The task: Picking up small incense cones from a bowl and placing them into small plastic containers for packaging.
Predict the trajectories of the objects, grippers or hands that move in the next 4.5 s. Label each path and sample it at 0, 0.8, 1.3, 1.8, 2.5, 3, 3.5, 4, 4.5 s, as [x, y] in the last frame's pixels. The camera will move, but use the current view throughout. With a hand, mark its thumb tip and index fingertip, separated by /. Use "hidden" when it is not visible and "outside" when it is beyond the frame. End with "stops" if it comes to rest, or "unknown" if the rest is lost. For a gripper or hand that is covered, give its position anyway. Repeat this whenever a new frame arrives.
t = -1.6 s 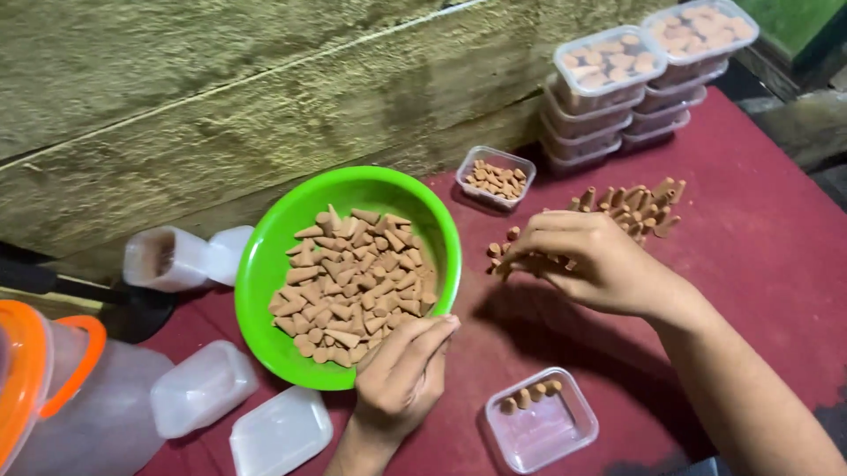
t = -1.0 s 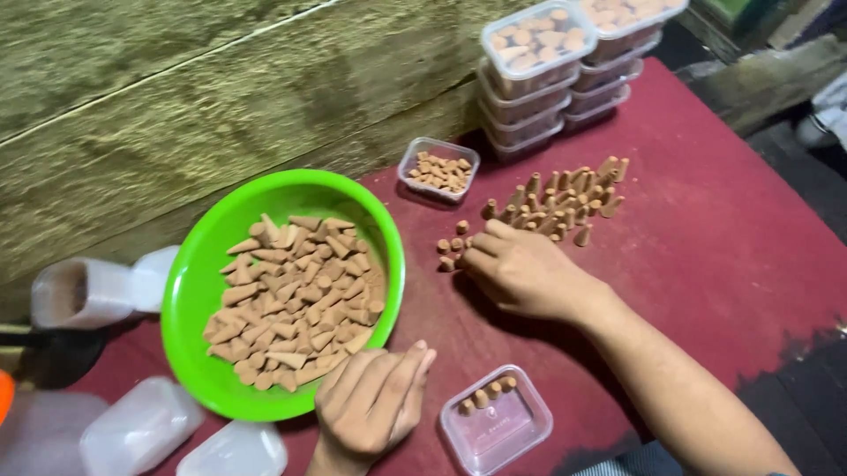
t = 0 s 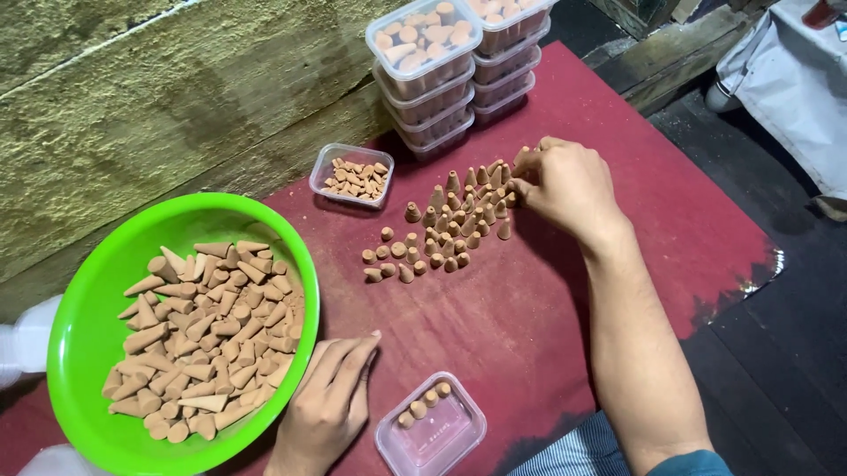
tan incense cone: [519, 185] [181, 391] [205, 367] [203, 347] [220, 369] [190, 342] hidden hidden hidden
left hand: [362, 353]/[377, 336] [214, 385]/[198, 366] [234, 357]/[220, 356] [229, 354]/[222, 349] [233, 364]/[233, 366] [190, 365]/[152, 329] [198, 358]/[177, 339] [189, 358]/[178, 341] [190, 356]/[181, 344]
right hand: [517, 182]/[515, 176] [226, 361]/[220, 348] [225, 366]/[216, 361] [215, 332]/[228, 329] [227, 373]/[223, 371] [215, 343]/[207, 328] [209, 348]/[142, 354] [242, 333]/[189, 362] [245, 337]/[180, 352]

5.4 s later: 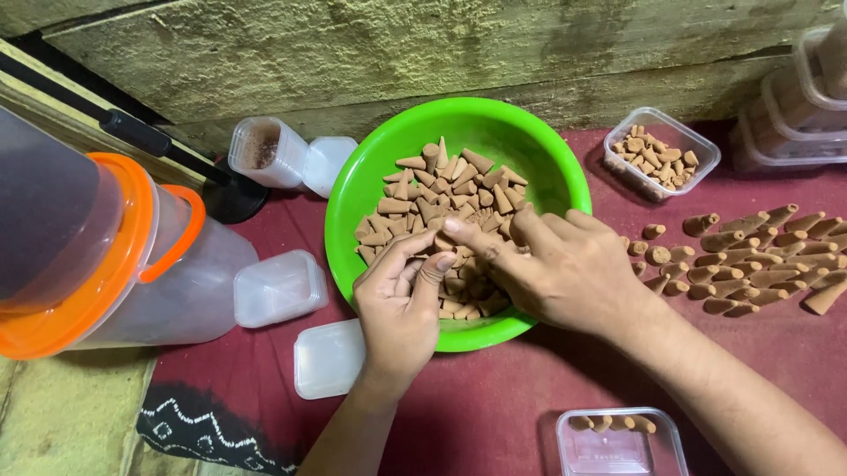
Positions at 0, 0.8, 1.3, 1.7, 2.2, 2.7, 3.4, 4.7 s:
tan incense cone: [443, 242] [477, 259] [477, 267] [478, 272] [484, 277] [486, 269] [490, 267] [491, 262]
left hand: [446, 248]/[442, 228] [475, 264]/[472, 241] [479, 269]/[474, 277] [441, 259]/[452, 307] [468, 267]/[470, 310] [481, 273]/[480, 261] [488, 273]/[484, 262] [474, 272]/[465, 247]
right hand: [500, 254]/[458, 225] [503, 258]/[482, 248] [513, 262]/[499, 266] [521, 268]/[503, 271] [521, 273]/[504, 277] [507, 265]/[502, 267] [502, 261]/[502, 261] [497, 271]/[504, 263]

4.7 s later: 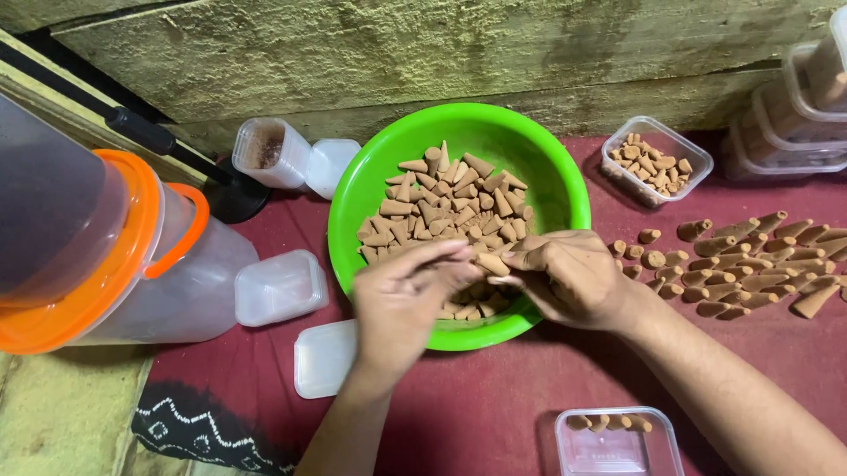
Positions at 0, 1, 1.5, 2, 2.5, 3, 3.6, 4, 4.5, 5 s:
tan incense cone: [492, 263] [463, 257] [467, 256] [471, 252] [463, 259] [460, 260] [473, 258] [468, 259] [471, 263] [468, 270]
left hand: [476, 272]/[467, 247] [449, 255]/[459, 253] [457, 264]/[459, 248] [472, 275]/[462, 245] [469, 278]/[452, 248] [480, 280]/[449, 267] [464, 273]/[444, 276] [462, 276]/[452, 258] [450, 258]/[463, 261] [453, 258]/[469, 272]
right hand: [499, 271]/[505, 264] [495, 304]/[478, 239] [500, 290]/[479, 236] [495, 300]/[467, 258] [492, 294]/[464, 252] [503, 288]/[490, 228] [491, 314]/[470, 270] [504, 312]/[478, 264] [494, 333]/[460, 277] [506, 329]/[462, 279]

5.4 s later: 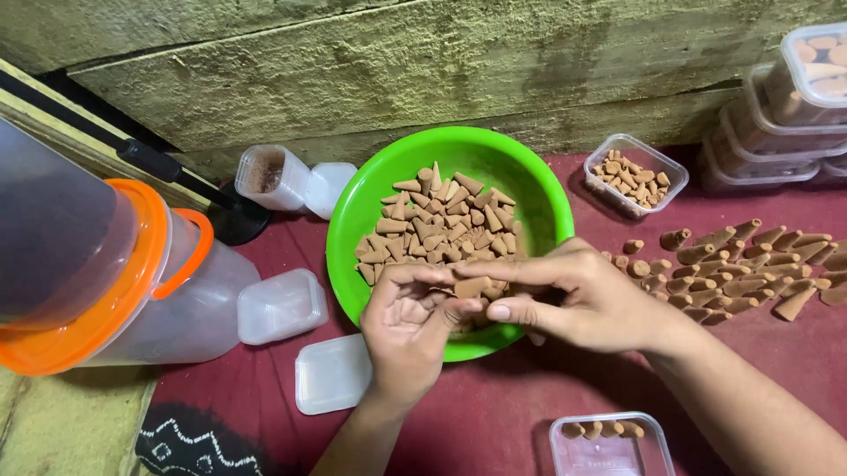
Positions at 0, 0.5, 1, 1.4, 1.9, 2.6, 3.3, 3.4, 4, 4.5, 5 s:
tan incense cone: [471, 287] [484, 288] [482, 303] [551, 361] [577, 462] [569, 452] [562, 443] stops
tan incense cone: hidden hidden hidden hidden hidden hidden hidden hidden hidden [521, 319] [504, 293]
left hand: [463, 299]/[439, 281] [471, 299]/[456, 279] [483, 303]/[466, 298] [527, 354]/[493, 362] [555, 378]/[533, 375] [564, 380]/[540, 383] [562, 359]/[593, 359] [557, 351]/[593, 356] [576, 353]/[592, 352] [530, 323]/[510, 276] [505, 301]/[500, 301]
right hand: [494, 313]/[458, 268] [520, 284]/[510, 275] [503, 314]/[491, 295] [609, 374]/[581, 357] outside/[581, 473] [562, 451]/[569, 454] [737, 399]/[732, 378] [741, 380]/[732, 362] [671, 253]/[672, 259] [529, 319]/[526, 307] [504, 301]/[505, 296]

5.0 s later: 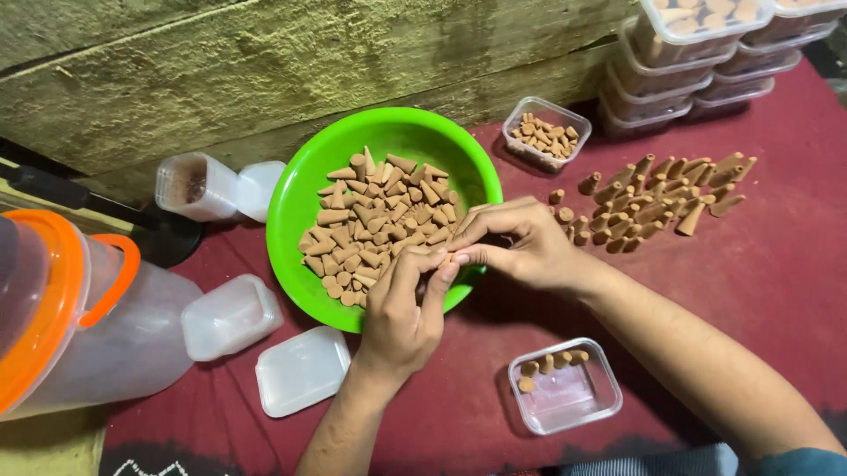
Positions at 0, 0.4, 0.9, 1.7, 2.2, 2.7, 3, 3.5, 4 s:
tan incense cone: [447, 254] [444, 259] [441, 264] [440, 271] [447, 253] [447, 272] [452, 261] [447, 260] [442, 250]
left hand: [449, 260]/[445, 262] [429, 259]/[427, 262] [426, 262]/[426, 270] [424, 258]/[436, 272] [438, 254]/[432, 228] [448, 277]/[440, 270] [404, 250]/[425, 250] [457, 270]/[454, 251] [445, 263]/[436, 242]
right hand: [448, 261]/[449, 257] [450, 269]/[445, 257] [451, 272]/[453, 249] [452, 268]/[452, 270] [452, 258]/[450, 252] [454, 268]/[451, 267] [455, 257]/[452, 254] [454, 261]/[459, 268] [469, 261]/[466, 246]

